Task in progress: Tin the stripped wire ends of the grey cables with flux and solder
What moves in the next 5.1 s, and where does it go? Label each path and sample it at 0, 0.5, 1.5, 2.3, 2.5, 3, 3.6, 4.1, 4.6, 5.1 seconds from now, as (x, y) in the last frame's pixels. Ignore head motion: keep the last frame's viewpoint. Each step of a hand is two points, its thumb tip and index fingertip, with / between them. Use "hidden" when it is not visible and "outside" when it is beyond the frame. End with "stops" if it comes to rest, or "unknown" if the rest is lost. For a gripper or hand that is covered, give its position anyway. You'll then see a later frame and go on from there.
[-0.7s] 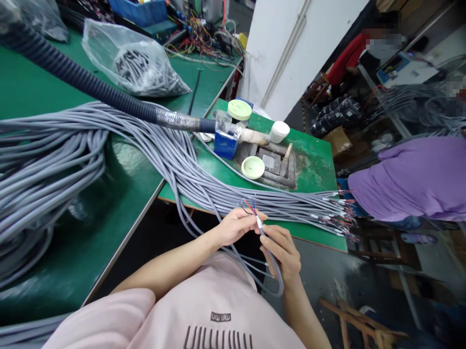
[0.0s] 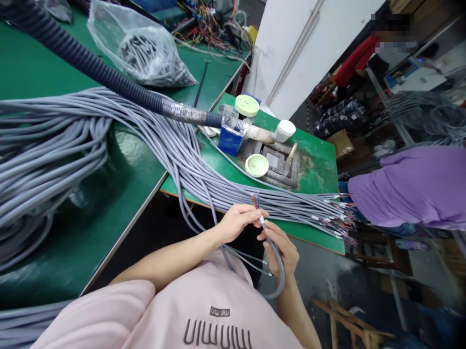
grey cable with stripped wire ends: (278, 258) (280, 253) (262, 259) hidden hidden hidden hidden hidden hidden hidden
grey cable with stripped wire ends: hidden hidden hidden (332, 239) (290, 240) (280, 242) (275, 241) (283, 240) (286, 231) (269, 233)
left hand: (262, 212)/(266, 217) (265, 211)/(263, 220) (267, 222)/(270, 217) (277, 233)/(276, 227) (279, 223)/(279, 218) (275, 229)/(271, 227) (265, 213)/(260, 213) (268, 214)/(262, 214) (270, 214)/(264, 217) (266, 204)/(262, 207)
right hand: (265, 242)/(265, 232) (268, 243)/(265, 230) (288, 276)/(289, 259) (336, 234)/(324, 228) (290, 243)/(279, 239) (276, 244)/(266, 240) (270, 241)/(261, 239) (271, 239)/(267, 222) (273, 219)/(267, 215) (271, 203)/(267, 202)

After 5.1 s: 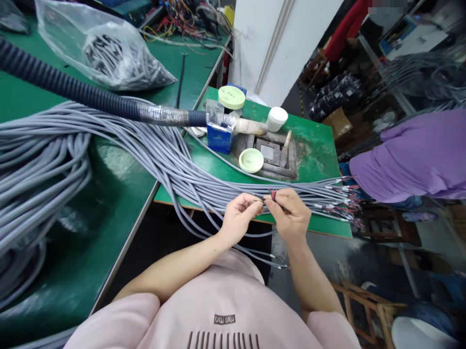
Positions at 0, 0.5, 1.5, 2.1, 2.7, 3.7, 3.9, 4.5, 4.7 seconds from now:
grey cable with stripped wire ends: (269, 233) (279, 215) (284, 209) (283, 212) (285, 209) (281, 211) (287, 206) stops
left hand: (263, 202)/(261, 206) (251, 197)/(253, 195) (250, 196)/(251, 195) unknown
right hand: (269, 200)/(264, 200) (254, 158)/(256, 165) (277, 149)/(277, 155) (276, 152)/(275, 155) (277, 150)/(277, 156) (257, 156)/(260, 162) (275, 146)/(277, 153) (276, 153)/(278, 157) (276, 154)/(277, 157)

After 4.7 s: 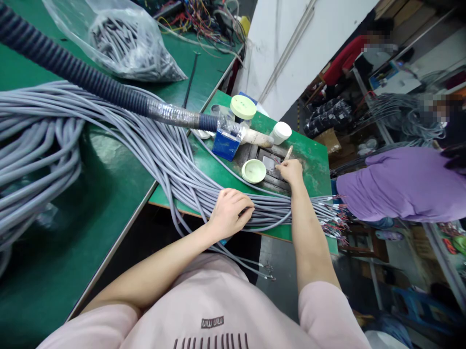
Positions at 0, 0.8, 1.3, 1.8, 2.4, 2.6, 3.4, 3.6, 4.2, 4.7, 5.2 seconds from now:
grey cable with stripped wire ends: (281, 221) (287, 237) (274, 260) (266, 257) (267, 257) (268, 259) (273, 257) (273, 257) (273, 252) (272, 245) (322, 217)
left hand: (252, 207)/(254, 208) (254, 209)/(255, 209) (263, 213)/(261, 213) (259, 217)/(266, 216) (268, 227)/(268, 225) (273, 232)/(271, 229) (274, 238)/(271, 236) (275, 236)/(274, 232) (271, 230)/(270, 225) (259, 211)/(260, 209) (242, 197)/(243, 191)
right hand: (277, 166)/(277, 169) (279, 191)/(282, 203) (264, 215)/(265, 225) (262, 225)/(255, 224) (265, 219)/(266, 212) (264, 213)/(263, 216) (271, 212)/(272, 220) (279, 208)/(279, 218) (268, 212)/(268, 219) (275, 224)/(268, 215) (296, 190)/(289, 181)

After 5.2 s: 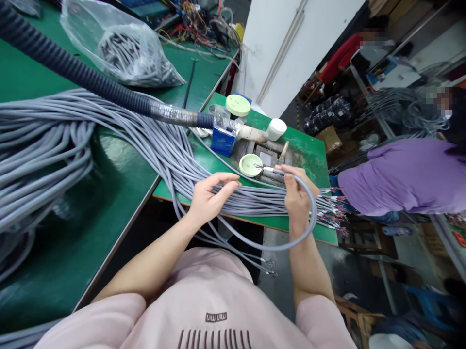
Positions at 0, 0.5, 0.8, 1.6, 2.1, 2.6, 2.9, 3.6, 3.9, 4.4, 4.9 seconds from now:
grey cable with stripped wire ends: (312, 199) (298, 180) (294, 179) (294, 181) (313, 166) (302, 166) (300, 166) (310, 202) (282, 251) (279, 256) (278, 257)
left hand: (237, 184)/(238, 179) (225, 175)/(227, 176) (226, 176)/(227, 177) (226, 177)/(227, 178) (226, 176)/(227, 177) (226, 176)/(228, 178) (226, 176)/(228, 178) (237, 184)/(239, 184) (261, 207)/(265, 219) (265, 215)/(263, 228) (264, 216)/(263, 229)
right hand: (287, 176)/(280, 168) (269, 154)/(265, 153) (266, 157)/(262, 156) (267, 157)/(262, 159) (295, 145)/(289, 147) (287, 148)/(282, 150) (284, 147)/(281, 149) (291, 184)/(286, 174) (267, 235)/(263, 227) (266, 240)/(264, 233) (266, 240)/(264, 233)

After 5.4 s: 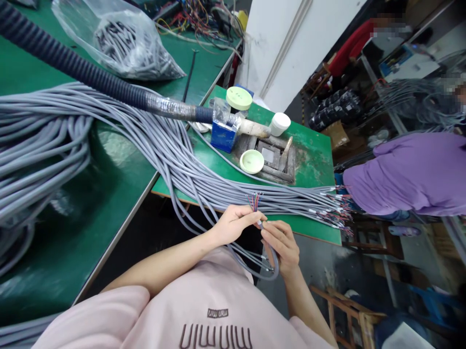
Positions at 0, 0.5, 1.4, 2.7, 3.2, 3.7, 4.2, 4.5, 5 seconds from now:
grey cable with stripped wire ends: (275, 258) (274, 246) (274, 238) (272, 236) (283, 237) (287, 202) (283, 199) (283, 198) (296, 191)
left hand: (264, 214)/(263, 226) (267, 221)/(269, 231) (262, 211)/(260, 202) (259, 210)/(255, 206) (256, 207)/(257, 188) (238, 186)/(241, 181) (239, 187)/(243, 184) stops
right hand: (264, 240)/(262, 234) (275, 231)/(273, 218) (263, 228)/(264, 209) (259, 224)/(257, 206) (272, 206)/(266, 193) (265, 165)/(260, 163) (256, 163)/(253, 162) (254, 163)/(251, 163) (280, 154)/(277, 152)

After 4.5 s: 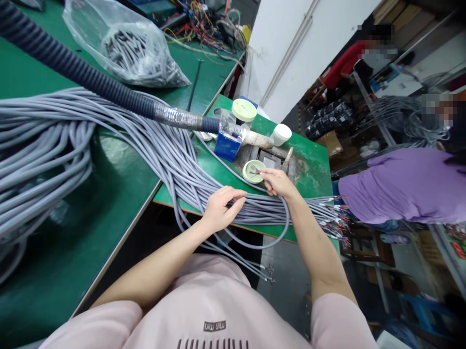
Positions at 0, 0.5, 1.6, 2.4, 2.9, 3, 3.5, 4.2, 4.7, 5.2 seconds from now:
grey cable with stripped wire ends: (286, 209) (299, 204) (290, 202) (269, 262) hidden hidden hidden hidden hidden hidden
grey cable with stripped wire ends: hidden hidden hidden hidden hidden hidden hidden (272, 240) (313, 245) (293, 260)
left hand: (245, 199)/(248, 197) (244, 199)/(248, 197) (244, 199)/(248, 198) (265, 231)/(269, 226) (267, 209)/(268, 204) (269, 207)/(269, 203) (275, 205)/(277, 201) (269, 234)/(273, 226) (288, 249)/(296, 238) (300, 241)/(294, 235)
right hand: (258, 174)/(254, 173) (284, 166)/(280, 163) (277, 166)/(274, 164) (299, 284)/(298, 293) (255, 260)/(248, 254) (254, 261)/(247, 254) (297, 229)/(292, 223) (273, 244)/(268, 242) (335, 244)/(320, 239) (292, 255)/(277, 251)

